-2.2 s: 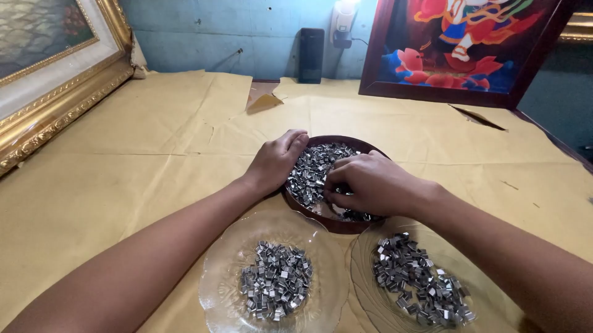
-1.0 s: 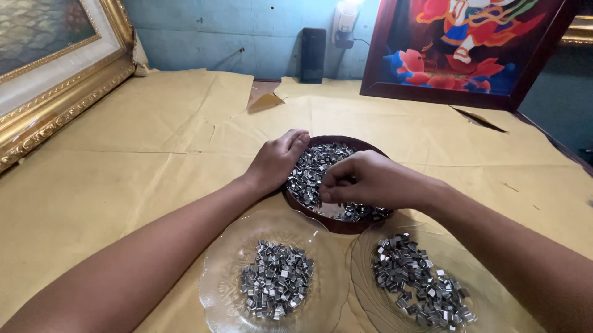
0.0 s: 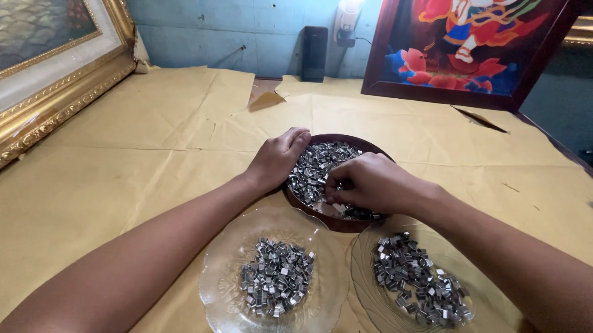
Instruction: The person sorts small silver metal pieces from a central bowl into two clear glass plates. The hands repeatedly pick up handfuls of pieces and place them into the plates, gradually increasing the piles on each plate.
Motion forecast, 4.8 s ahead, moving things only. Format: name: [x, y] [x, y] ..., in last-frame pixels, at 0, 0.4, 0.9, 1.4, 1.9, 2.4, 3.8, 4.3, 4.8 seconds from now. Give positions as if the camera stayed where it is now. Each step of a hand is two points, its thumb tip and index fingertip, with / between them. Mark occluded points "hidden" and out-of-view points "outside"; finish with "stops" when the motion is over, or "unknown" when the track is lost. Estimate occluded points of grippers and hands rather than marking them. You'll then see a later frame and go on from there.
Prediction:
handful of small silver metal pieces: [333, 191] [331, 189] [326, 193] [325, 189] [341, 176] [336, 192] [334, 197] [321, 194] [327, 193]
right hand: [328, 200]/[334, 196] [329, 198]/[330, 189] [325, 199]/[325, 197] [320, 197]/[323, 193] [329, 188]/[332, 185] [331, 199]/[337, 196] [330, 204]/[337, 201] [326, 197]/[319, 200] [325, 199]/[325, 194]

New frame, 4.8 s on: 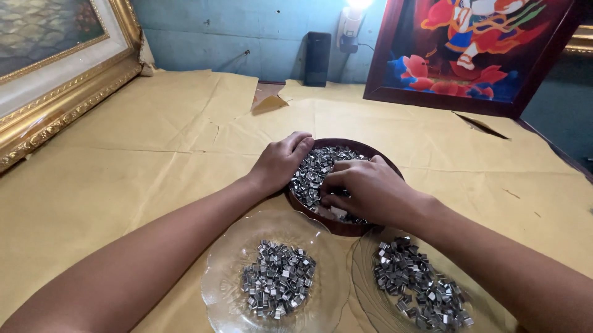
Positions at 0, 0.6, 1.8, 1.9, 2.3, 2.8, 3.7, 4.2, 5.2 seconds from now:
handful of small silver metal pieces: [327, 196] [329, 196] [326, 198] [326, 197] [324, 201] [324, 192] [314, 198] [319, 201] [335, 185]
right hand: [325, 202]/[324, 197] [329, 202]/[328, 198] [322, 205]/[326, 198] [323, 203]/[328, 198] [319, 209]/[327, 201] [324, 198]/[336, 200] [316, 201]/[312, 204] [314, 208]/[320, 203] [335, 192]/[331, 198]

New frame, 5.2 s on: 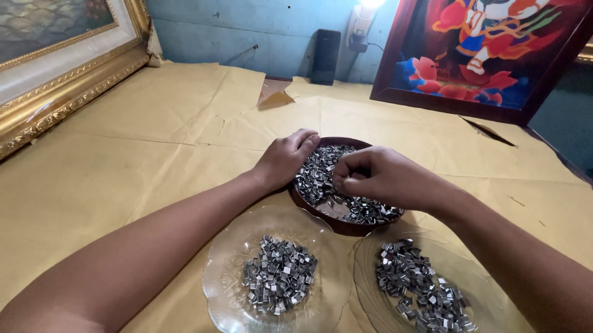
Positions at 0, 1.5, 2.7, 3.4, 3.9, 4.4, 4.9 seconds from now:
handful of small silver metal pieces: [341, 182] [352, 183] [353, 187] [355, 181] [377, 202] [347, 197] [354, 181]
right hand: [340, 189]/[337, 195] [349, 192]/[351, 182] [349, 198]/[350, 190] [348, 194]/[360, 185] [382, 208]/[370, 212] [343, 205]/[347, 202] [350, 191]/[355, 185]

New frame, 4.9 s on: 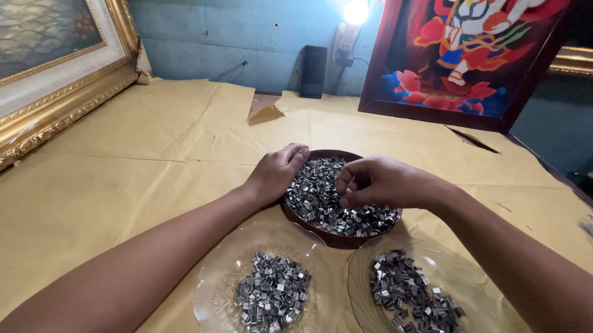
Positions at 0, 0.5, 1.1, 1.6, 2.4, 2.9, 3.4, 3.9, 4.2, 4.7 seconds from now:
handful of small silver metal pieces: [345, 194] [321, 198] [336, 199] [337, 201] [320, 204] [335, 208] [346, 199] [326, 203] [336, 203] [319, 201]
right hand: [341, 204]/[346, 198] [323, 203]/[316, 201] [335, 205]/[333, 202] [335, 207]/[336, 206] [323, 207]/[318, 208] [332, 216]/[335, 211] [341, 209]/[346, 202] [327, 208]/[326, 207] [334, 210]/[335, 205] [322, 199]/[326, 211]

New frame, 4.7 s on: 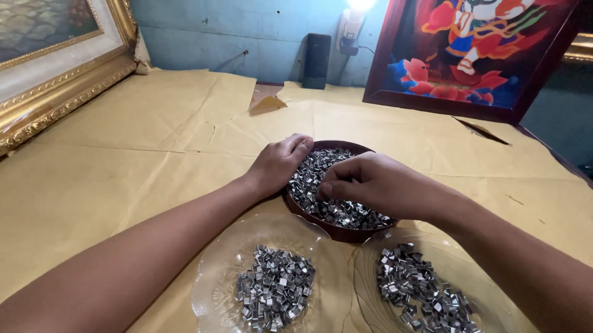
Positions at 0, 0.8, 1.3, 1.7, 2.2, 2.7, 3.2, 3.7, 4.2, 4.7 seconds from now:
handful of small silver metal pieces: [323, 191] [342, 196] [339, 197] [341, 197] [344, 190] [327, 200] [338, 197] stops
right hand: [327, 190]/[331, 202] [343, 200]/[341, 199] [340, 203]/[341, 200] [341, 203]/[340, 200] [339, 196]/[343, 195] [324, 200]/[325, 213] [337, 203]/[336, 197] stops

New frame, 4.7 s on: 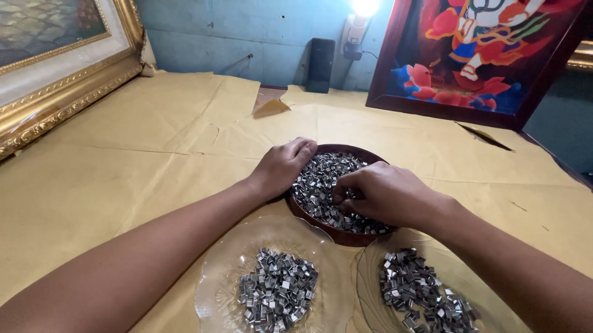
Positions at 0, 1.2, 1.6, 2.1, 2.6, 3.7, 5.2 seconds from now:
right hand: [343, 205]/[340, 203] [343, 196]/[343, 199] [343, 201]/[343, 200] [342, 207]/[343, 204] [346, 200]/[345, 202] [346, 206]/[355, 205] [341, 207]/[345, 205]

